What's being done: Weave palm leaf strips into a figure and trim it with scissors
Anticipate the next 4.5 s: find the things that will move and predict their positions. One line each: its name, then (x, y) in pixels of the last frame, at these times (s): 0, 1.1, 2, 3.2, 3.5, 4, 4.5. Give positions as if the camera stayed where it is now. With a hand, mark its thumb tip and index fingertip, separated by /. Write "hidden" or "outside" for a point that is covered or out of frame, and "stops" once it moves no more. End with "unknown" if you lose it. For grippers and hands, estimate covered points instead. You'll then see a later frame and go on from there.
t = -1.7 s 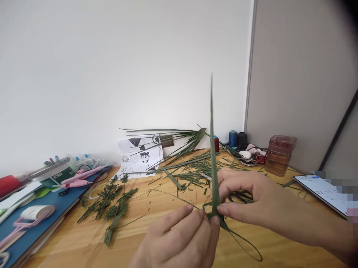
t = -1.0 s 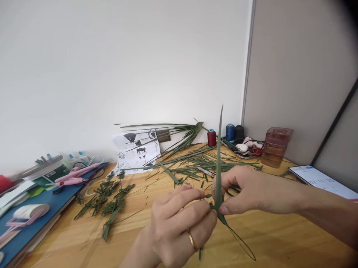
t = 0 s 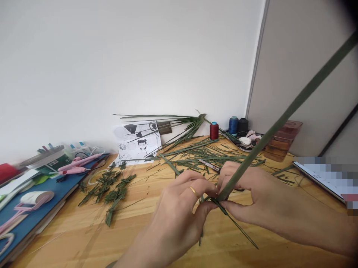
partly woven green palm leaf figure: (219, 200) (214, 204) (224, 200) (232, 215) (230, 212) (224, 201) (223, 204)
left hand: (211, 200)/(220, 195) (217, 208)/(221, 202) (219, 205)/(223, 204) (227, 215)/(241, 212) (222, 212)/(237, 211) (212, 220)/(221, 209) (205, 219)/(218, 208)
right hand: (223, 198)/(218, 202) (222, 202)/(216, 210) (232, 196)/(231, 201) (268, 264)/(241, 240) (261, 235)/(238, 232) (227, 199)/(228, 194) (228, 203)/(225, 194)

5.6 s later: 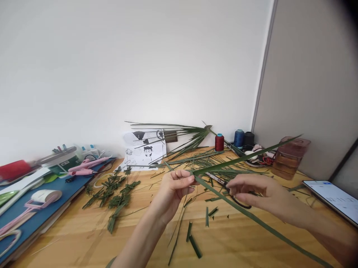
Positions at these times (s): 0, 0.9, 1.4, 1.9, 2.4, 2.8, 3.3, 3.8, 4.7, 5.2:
partly woven green palm leaf figure: (196, 176) (197, 178) (198, 179) (204, 179) (206, 179) (210, 185) (217, 188) (192, 167) (198, 175) (198, 177)
left hand: (197, 178)/(192, 178) (198, 180)/(193, 178) (198, 179)/(193, 178) (195, 191)/(204, 186) (200, 200)/(209, 187) (204, 205)/(211, 192) (208, 216)/(223, 208) (189, 174)/(186, 171) (197, 177)/(193, 178) (198, 178)/(195, 182)

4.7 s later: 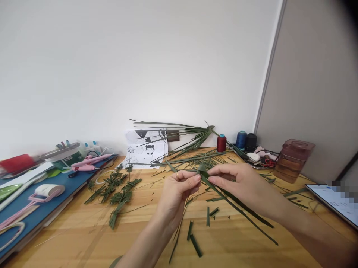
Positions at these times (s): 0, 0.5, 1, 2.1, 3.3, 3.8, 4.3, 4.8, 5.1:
partly woven green palm leaf figure: (202, 175) (202, 176) (208, 180) (220, 183) (226, 203) stops
left hand: (201, 176)/(197, 177) (202, 178)/(199, 181) (207, 181)/(204, 181) (222, 192)/(216, 182) (224, 196)/(230, 198) (226, 198)/(233, 197) (225, 200)/(228, 203) (224, 202)/(233, 204) (221, 201)/(234, 201)
right hand: (211, 177)/(204, 178) (208, 184)/(208, 193) (216, 183)/(213, 189) (230, 183)/(231, 193) (225, 195)/(226, 207) (231, 188)/(229, 193) (227, 190)/(230, 201) (226, 192)/(231, 205) (228, 188)/(234, 204)

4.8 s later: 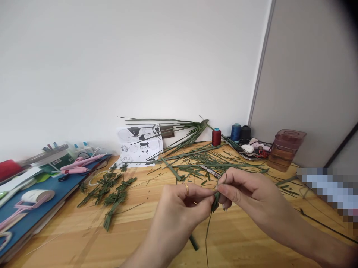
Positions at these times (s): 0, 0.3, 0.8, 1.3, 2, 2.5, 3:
partly woven green palm leaf figure: (216, 200) (217, 198) (217, 200) (219, 196) (212, 190) (213, 190) (218, 194)
left hand: (216, 198)/(225, 199) (213, 197)/(226, 195) (212, 201)/(220, 203) (215, 205)/(221, 195) (215, 192)/(212, 190) (213, 190)/(211, 186) (215, 194)/(208, 181)
right hand: (218, 187)/(223, 201) (220, 184)/(226, 199) (218, 190)/(223, 204) (223, 195)/(221, 195) (219, 191)/(216, 199) (222, 194)/(221, 207) (227, 194)/(223, 205)

